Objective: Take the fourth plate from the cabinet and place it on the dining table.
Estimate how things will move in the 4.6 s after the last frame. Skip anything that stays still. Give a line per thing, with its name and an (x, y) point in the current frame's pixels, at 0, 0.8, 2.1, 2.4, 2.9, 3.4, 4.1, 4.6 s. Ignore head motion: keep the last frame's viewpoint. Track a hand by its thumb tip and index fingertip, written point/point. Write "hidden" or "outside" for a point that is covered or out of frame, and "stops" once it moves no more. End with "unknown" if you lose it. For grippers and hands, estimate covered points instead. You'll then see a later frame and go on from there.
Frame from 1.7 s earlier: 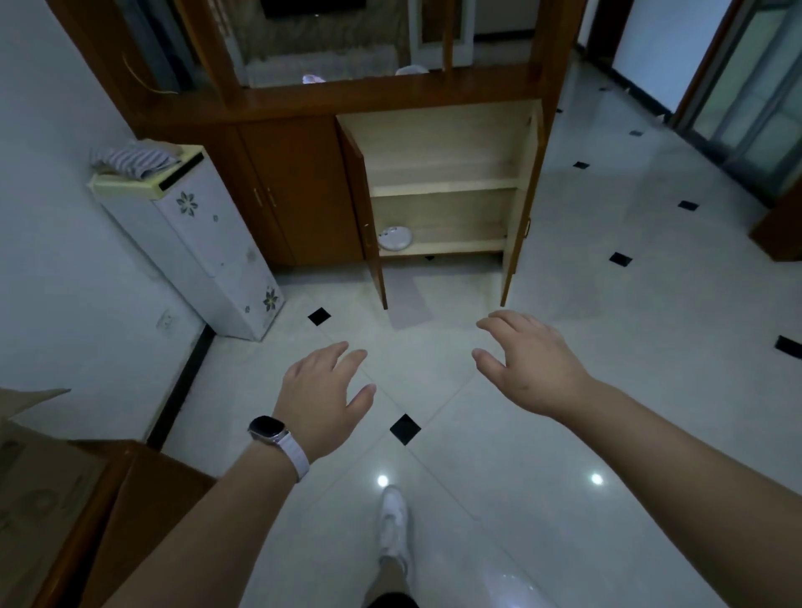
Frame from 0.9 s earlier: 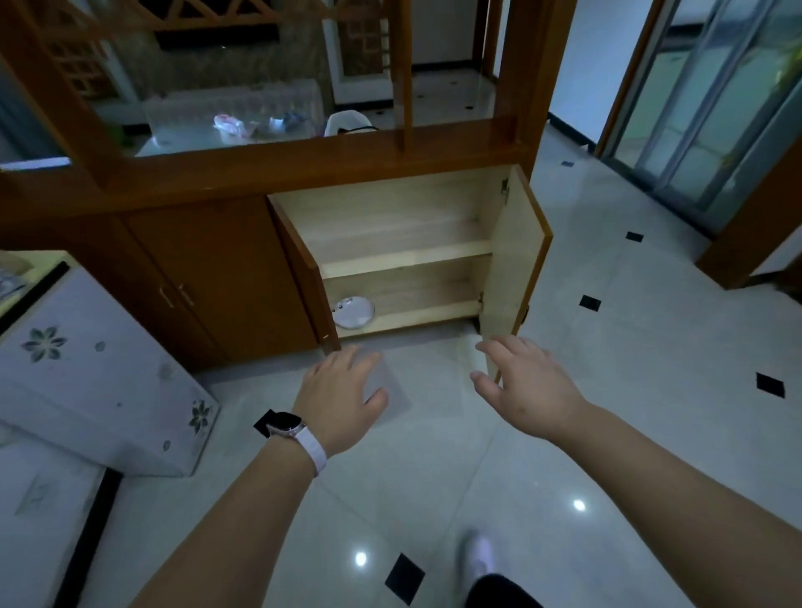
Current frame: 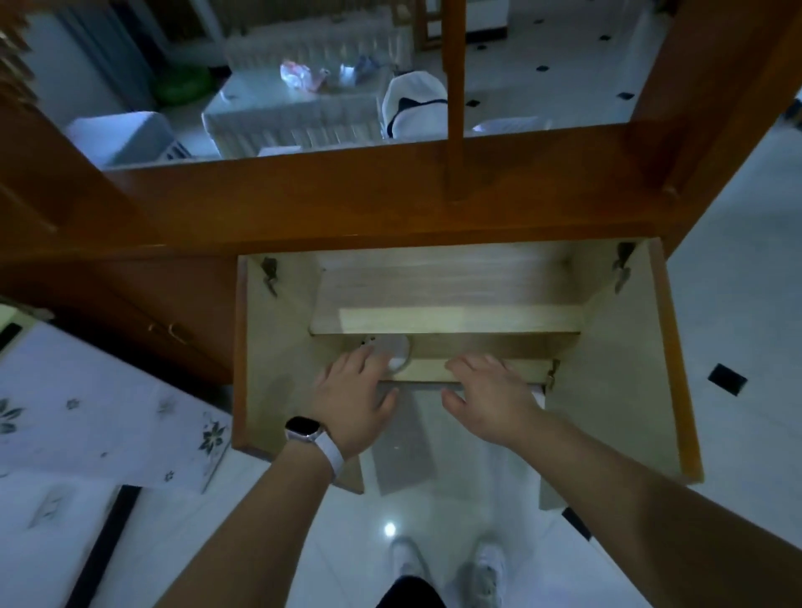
white plate with cartoon cats and dark rim: (387, 350) (387, 350) (386, 352) (388, 354) (402, 366) (411, 385) (408, 365) (416, 343)
left hand: (392, 388)/(388, 352) (385, 366)/(379, 360) (366, 362)/(366, 361) (368, 364)/(368, 360) (385, 376)/(381, 365) (390, 398)/(387, 385) (375, 382)/(370, 365) (373, 372)/(371, 341)
right hand: (445, 386)/(447, 362) (406, 365)/(409, 359) (403, 353)/(402, 353) (407, 356)/(408, 352) (419, 369)/(416, 364) (435, 390)/(430, 384) (445, 371)/(438, 362) (467, 350)/(455, 324)

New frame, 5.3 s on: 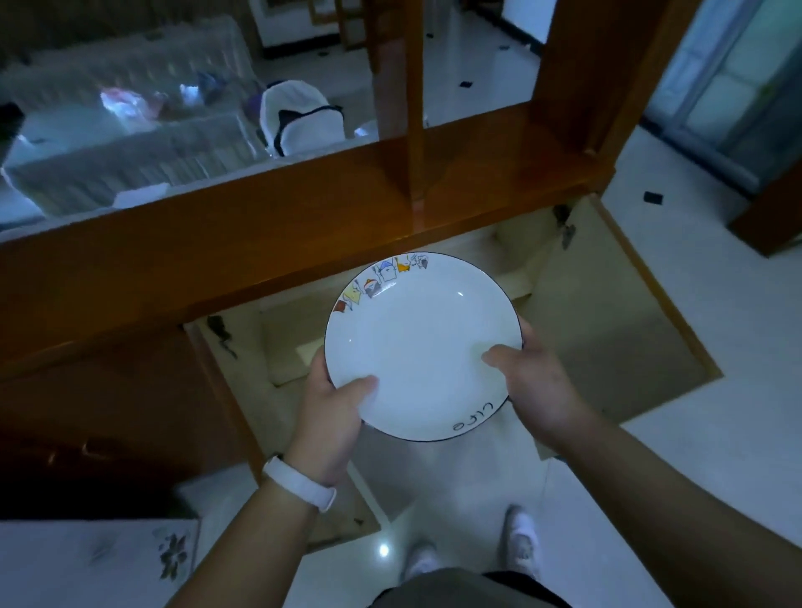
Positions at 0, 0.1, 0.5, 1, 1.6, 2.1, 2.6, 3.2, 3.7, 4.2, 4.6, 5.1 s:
white plate with cartoon cats and dark rim: (424, 346) (435, 353) (616, 431) outside hidden hidden hidden hidden hidden hidden hidden hidden
left hand: (377, 385)/(363, 335) (385, 384)/(377, 334) (543, 439)/(553, 384) outside unknown
right hand: (486, 361)/(465, 324) (499, 373)/(481, 338) (709, 503)/(689, 435) outside unknown

